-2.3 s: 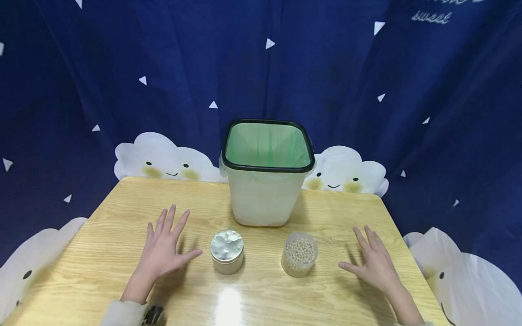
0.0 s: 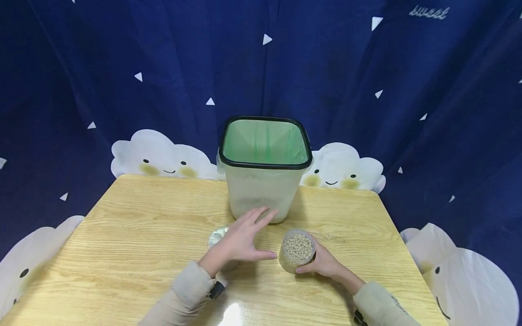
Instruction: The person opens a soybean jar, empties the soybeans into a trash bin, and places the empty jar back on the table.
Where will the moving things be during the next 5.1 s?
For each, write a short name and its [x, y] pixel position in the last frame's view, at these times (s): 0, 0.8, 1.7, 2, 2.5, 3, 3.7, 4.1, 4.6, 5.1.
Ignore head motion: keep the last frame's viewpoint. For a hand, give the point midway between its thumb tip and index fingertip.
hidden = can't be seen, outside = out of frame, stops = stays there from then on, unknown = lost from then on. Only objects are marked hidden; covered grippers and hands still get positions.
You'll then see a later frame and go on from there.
clear plastic soybean jar: [297, 252] [299, 251] [302, 252] [302, 247] [301, 252] [304, 251] [307, 250] [308, 249] [310, 249] [317, 246]
clear round plastic lid: [299, 245] [300, 243] [298, 245] [298, 240] [296, 245] [298, 244] [300, 243] [301, 243] [301, 240] [284, 238]
left hand: [279, 232] [301, 237] [307, 246] [305, 235] [301, 247] [306, 244] [308, 245] [309, 244] [307, 237] [291, 235]
right hand: [298, 249] [301, 247] [299, 249] [298, 246] [299, 248] [301, 248] [306, 247] [307, 247] [308, 247] [318, 247]

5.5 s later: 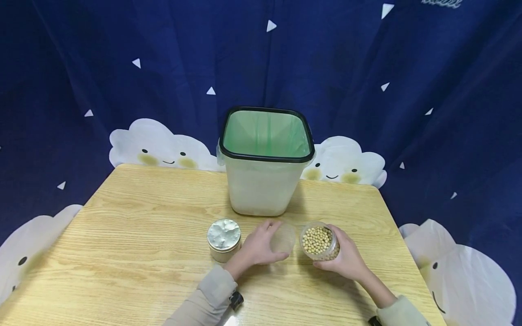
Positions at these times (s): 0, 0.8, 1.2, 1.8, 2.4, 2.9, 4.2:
clear round plastic lid: [283, 239] [279, 250] stops
left hand: [288, 237] [284, 248] [287, 239] [284, 218] [273, 195] [257, 174] [224, 139]

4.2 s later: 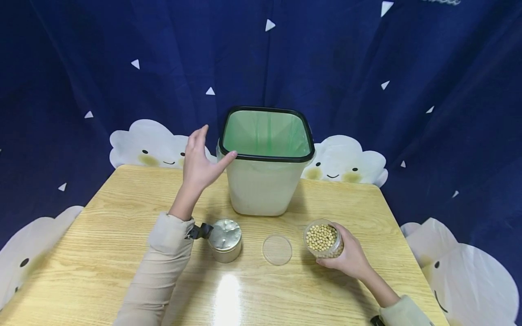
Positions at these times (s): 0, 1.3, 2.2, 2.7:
clear plastic soybean jar: hidden [328, 225] [343, 168] [336, 144]

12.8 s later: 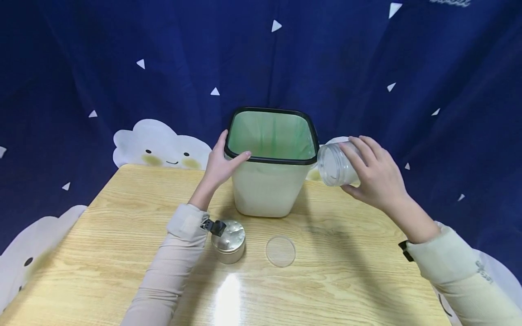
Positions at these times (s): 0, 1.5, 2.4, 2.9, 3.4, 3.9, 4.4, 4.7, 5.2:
clear plastic soybean jar: hidden [325, 227] [321, 242] stops

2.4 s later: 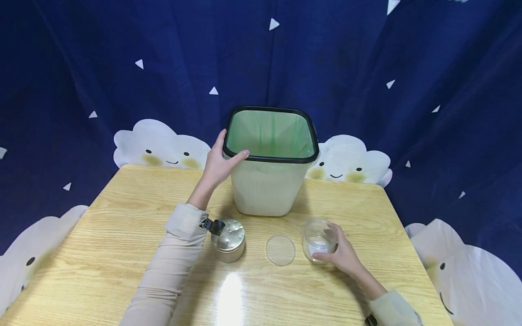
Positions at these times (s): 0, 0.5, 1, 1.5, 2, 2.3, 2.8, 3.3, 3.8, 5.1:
right hand: [322, 239] [328, 240] [336, 232] [330, 227] [310, 226] [298, 226] [276, 229] [255, 232] [242, 237] [231, 240]

